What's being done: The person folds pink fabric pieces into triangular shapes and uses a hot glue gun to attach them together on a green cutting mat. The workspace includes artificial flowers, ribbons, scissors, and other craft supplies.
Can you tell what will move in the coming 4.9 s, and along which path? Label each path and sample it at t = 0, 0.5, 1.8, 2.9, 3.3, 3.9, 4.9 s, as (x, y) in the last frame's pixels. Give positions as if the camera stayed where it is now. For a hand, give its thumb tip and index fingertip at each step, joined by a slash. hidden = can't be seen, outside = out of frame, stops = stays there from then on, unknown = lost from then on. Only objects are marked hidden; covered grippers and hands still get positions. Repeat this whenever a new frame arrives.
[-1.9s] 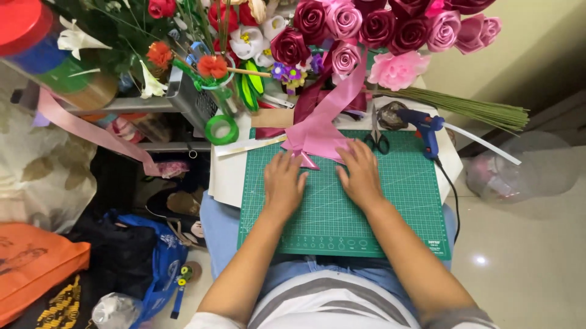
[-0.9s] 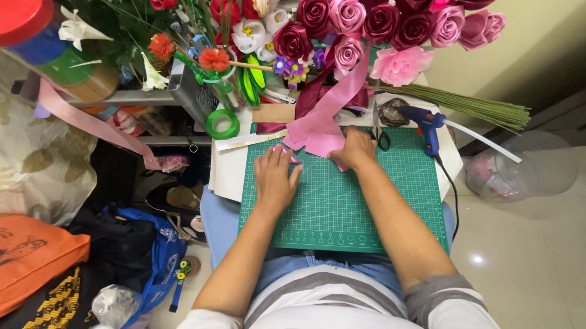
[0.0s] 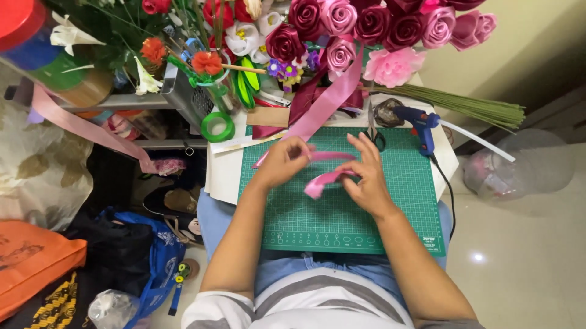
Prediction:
stack of pink ribbon pieces: (325, 178) (346, 158) (320, 151) (327, 147) (330, 153) (332, 150) (366, 159)
left hand: (312, 160)/(311, 156) (317, 171)/(317, 171) (330, 167)/(323, 166) (344, 178)/(336, 173) (344, 179)/(333, 176) (347, 178)/(337, 174) (340, 173)/(334, 171)
right hand: (339, 174)/(338, 171) (353, 172)/(354, 167) (356, 167)/(362, 156) (351, 175)/(355, 175) (353, 172)/(362, 163) (349, 173)/(355, 167) (367, 172)/(376, 160)

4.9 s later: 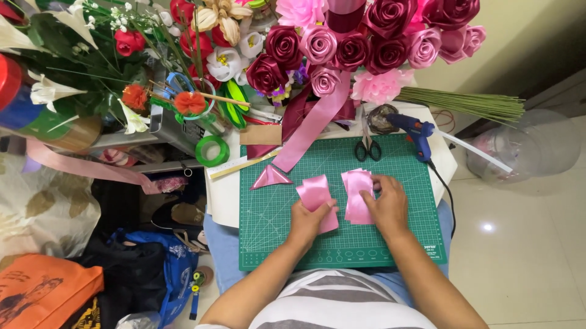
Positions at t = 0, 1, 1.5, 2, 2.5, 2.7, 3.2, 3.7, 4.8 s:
stack of pink ribbon pieces: (359, 196) (357, 196) (356, 197) (355, 222) stops
green cutting mat: (340, 200) (340, 200) (340, 200) (340, 200) (340, 200) (337, 203) (338, 216) (335, 222) (335, 222)
left hand: (335, 203)/(329, 197) (340, 207)/(328, 201) (330, 202)/(322, 193) (348, 214)/(330, 187) (228, 216)/(215, 213) (235, 243)/(232, 242) (244, 260)/(245, 261) (248, 248)/(235, 235) (310, 228)/(304, 210)
right hand: (363, 194)/(372, 181) (358, 192)/(371, 178) (361, 193)/(364, 191) (341, 202)/(341, 202) (440, 213)/(455, 202) (437, 237)/(439, 230) (437, 251)/(439, 244) (375, 230)/(384, 213) (346, 241)/(348, 229)

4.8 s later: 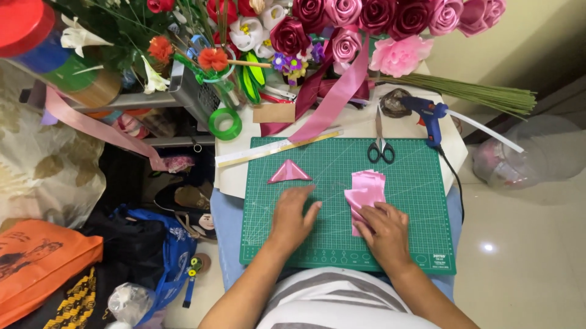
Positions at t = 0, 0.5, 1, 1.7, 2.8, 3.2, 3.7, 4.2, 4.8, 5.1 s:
stack of pink ribbon pieces: (368, 196) (368, 196) (368, 196) (368, 196) (368, 196) (368, 196) (363, 195) (360, 186) stops
pink ribbon piece: (361, 201) (360, 201) (356, 204) (319, 87) (328, 80) stops
pink ribbon piece: hidden hidden hidden hidden hidden hidden (354, 196) (362, 188) (360, 202) (361, 212)
left hand: (319, 204)/(314, 187) (349, 217)/(344, 198) (350, 204)/(351, 177) (307, 85)/(308, 78) (313, 88)/(305, 66) (350, 195)/(353, 185) (343, 226)/(332, 197) (342, 194)/(328, 162) (351, 219)/(350, 197) (319, 184)/(317, 175)
right hand: (354, 224)/(357, 211) (359, 216)/(361, 211) (358, 219)/(366, 201) (348, 97)/(348, 89) (366, 125)/(373, 108) (352, 221)/(362, 197) (349, 222)/(357, 201) (372, 197)/(365, 198) (372, 198)/(379, 182) (368, 205)/(364, 185)

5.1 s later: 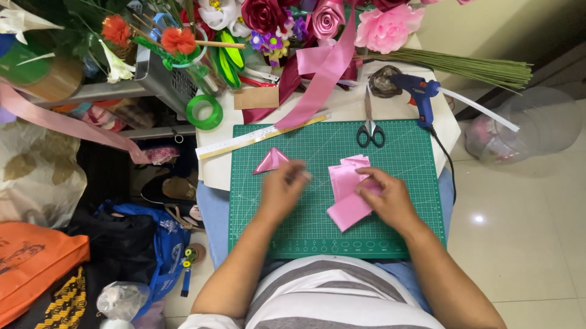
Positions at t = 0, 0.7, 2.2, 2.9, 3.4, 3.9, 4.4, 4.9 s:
folded pink ribbon triangle: (273, 161) (311, 159) (313, 174) (305, 170) stops
pink ribbon piece: (353, 209) (358, 188) stops
blue hot glue gun: (419, 88) (419, 88) (451, 98) (385, 201) (371, 206) (371, 207) (371, 206) (402, 168)
left hand: (308, 175)/(306, 166) (312, 164)/(303, 165) (316, 183)/(313, 177) (308, 181)/(302, 173) (311, 183)/(305, 174) (312, 184)/(305, 174) (313, 185)/(306, 176) (306, 183)/(300, 173)
right hand: (361, 194)/(356, 173) (328, 184)/(331, 161) (438, 104)/(431, 110) (380, 214)/(372, 224) (366, 220)/(369, 211) (366, 221)/(370, 214) (366, 220)/(371, 213) (395, 177)/(397, 183)

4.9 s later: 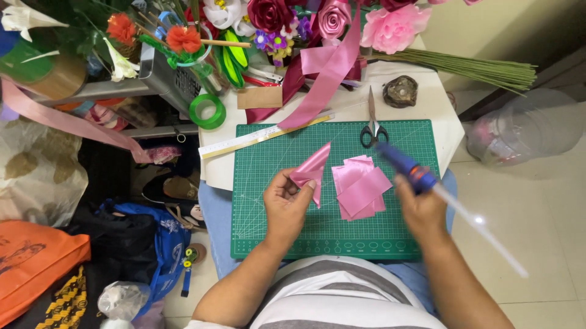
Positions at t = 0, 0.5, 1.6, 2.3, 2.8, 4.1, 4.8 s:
folded pink ribbon triangle: (313, 170) (313, 171) (310, 169) (323, 171) (328, 172) (338, 174) (340, 176)
blue hot glue gun: (407, 168) (426, 102) (421, 115) stops
left hand: (311, 182)/(305, 172) (312, 184)/(307, 174) (310, 181)/(306, 171) (327, 184)/(320, 176) (328, 185)/(323, 179) (334, 191)/(329, 182) (338, 197)/(329, 183)
right hand: (399, 177)/(402, 183) (419, 108)/(422, 114) (405, 131)/(423, 122) (334, 200)/(330, 199) (336, 196)/(334, 194) (337, 193)/(346, 188) (341, 191)/(345, 194)

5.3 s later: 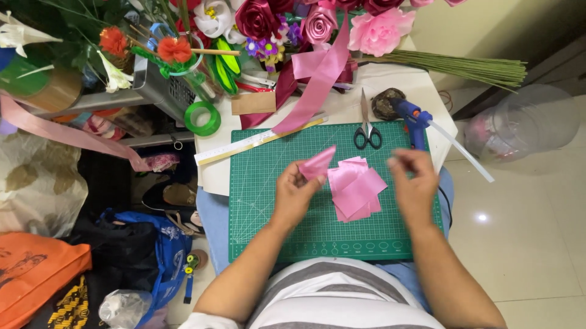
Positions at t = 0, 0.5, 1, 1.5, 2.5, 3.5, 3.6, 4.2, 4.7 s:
folded pink ribbon triangle: (317, 164) (357, 106) (365, 98) (372, 99) (334, 142) (326, 172) stops
blue hot glue gun: (414, 115) (414, 116) (412, 108) (419, 106) (394, 150) (388, 202) stops
small dark glass dish: (388, 104) (388, 104) (388, 104) (393, 105) (360, 146) stops
left hand: (324, 178)/(315, 164) (365, 116)/(357, 106) (372, 111)/(360, 99) (380, 110)/(363, 97) (344, 152)/(330, 139) (332, 186)/(327, 173) (332, 186)/(329, 178) stops
right hand: (389, 160)/(396, 154) (401, 129)/(417, 113) (403, 125)/(400, 123) (405, 121)/(405, 119) (381, 164)/(382, 162) (381, 213)/(375, 203) (379, 214)/(376, 209) (377, 213)/(375, 217) (377, 213)/(376, 218)

